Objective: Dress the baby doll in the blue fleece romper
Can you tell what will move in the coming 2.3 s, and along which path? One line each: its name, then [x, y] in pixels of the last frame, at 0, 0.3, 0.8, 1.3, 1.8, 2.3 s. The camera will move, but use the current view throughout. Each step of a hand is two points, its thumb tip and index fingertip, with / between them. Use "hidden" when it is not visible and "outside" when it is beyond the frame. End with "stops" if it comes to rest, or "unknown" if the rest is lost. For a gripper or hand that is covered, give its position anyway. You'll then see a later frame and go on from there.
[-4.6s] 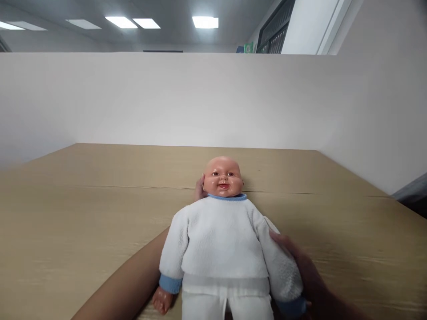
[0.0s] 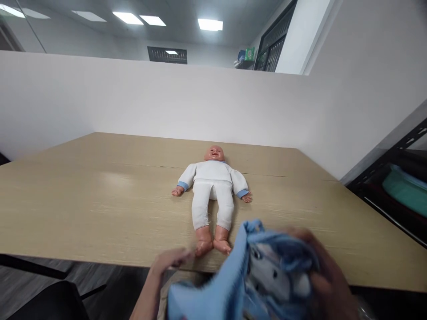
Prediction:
blue fleece romper: [250, 277] [230, 196] [233, 174] [218, 164] [219, 173] [226, 169]
left hand: [192, 293]/[181, 238] [209, 193]/[201, 160] [227, 147]/[226, 144] [206, 116]/[206, 128] [204, 130]/[200, 131] [216, 155]/[215, 154]
right hand: [293, 244]/[278, 240] [241, 165]/[239, 167] [238, 139]/[236, 141] [252, 131]/[251, 140] [231, 157]/[227, 153] [235, 150]/[230, 149]

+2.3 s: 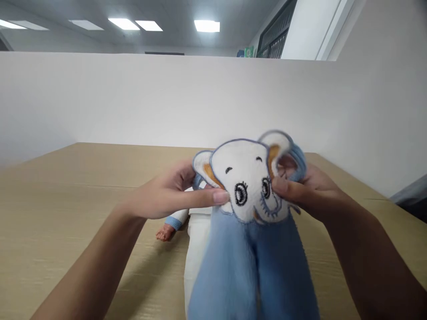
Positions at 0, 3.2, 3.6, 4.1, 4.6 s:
blue fleece romper: [251, 233] [256, 200] [254, 276] [230, 309] [227, 267]
left hand: [229, 201]/[225, 193] [246, 227]/[239, 204] [232, 277]/[222, 244] [213, 304]/[212, 293] [209, 262]/[211, 243]
right hand: [267, 187]/[252, 180] [254, 194]/[242, 173] [259, 300]/[254, 297] outside/[226, 312] [228, 259]/[224, 254]

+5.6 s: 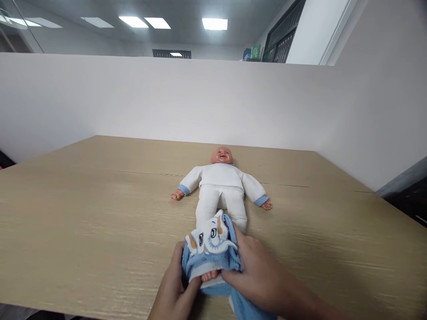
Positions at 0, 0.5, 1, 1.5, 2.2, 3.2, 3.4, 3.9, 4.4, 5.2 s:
blue fleece romper: [215, 258] [219, 239] [224, 246] [240, 253] [241, 242] [242, 238] [240, 239] [244, 243] [246, 272] [234, 263]
left hand: [201, 264]/[193, 238] [196, 229]/[195, 213] [199, 245]/[201, 220] [228, 247]/[227, 222] [232, 237]/[237, 231] [222, 252]/[239, 242] [223, 247]/[235, 237] [239, 253]/[253, 243] [239, 268]/[243, 237] [228, 262]/[234, 231]
right hand: [224, 272]/[213, 233] [217, 254]/[212, 218] [238, 250]/[233, 236] [250, 237]/[244, 228] [253, 224]/[237, 221] [271, 240]/[247, 227] [268, 241]/[253, 237] [254, 239]/[250, 232] [262, 281]/[260, 274] [239, 270]/[237, 257]

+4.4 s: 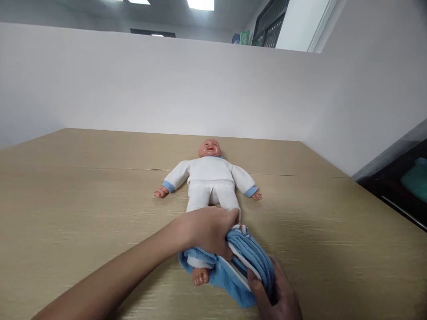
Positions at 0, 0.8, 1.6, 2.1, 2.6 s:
blue fleece romper: [237, 262] [225, 256] [219, 234] [211, 235] [213, 239]
left hand: [230, 260]/[234, 228] [219, 256]/[224, 224] [214, 244]/[212, 229] [198, 234]/[191, 220] [186, 225]/[191, 226]
right hand: [253, 269]/[250, 262] [230, 262]/[228, 249] [239, 249]/[234, 230] [238, 211]/[237, 213] [236, 211]/[232, 211]

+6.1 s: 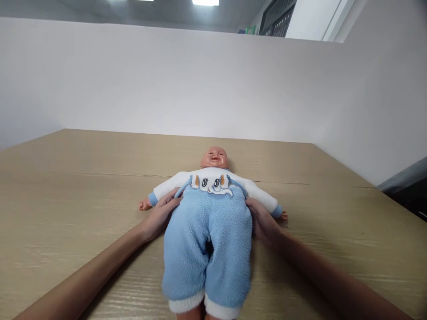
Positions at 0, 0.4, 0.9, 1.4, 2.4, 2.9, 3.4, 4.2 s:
left hand: [186, 198]/[191, 192] [181, 194]/[187, 192] [186, 194]/[187, 198] [184, 185]/[188, 184] [182, 186]/[182, 190] [177, 187]/[177, 185] [179, 191]/[179, 192] [167, 182]/[170, 182]

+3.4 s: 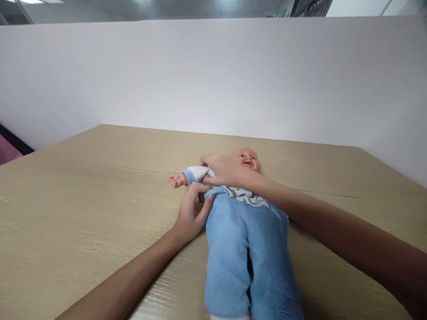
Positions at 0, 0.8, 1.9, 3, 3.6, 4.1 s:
left hand: [213, 196]/[212, 196] [201, 185]/[202, 184] [220, 177]/[218, 175] [221, 183]/[217, 178] [211, 202]/[211, 198] [207, 212]/[207, 205]
right hand: [206, 176]/[203, 171] [217, 180]/[218, 180] [229, 179]/[231, 179] [243, 183]/[253, 187] stops

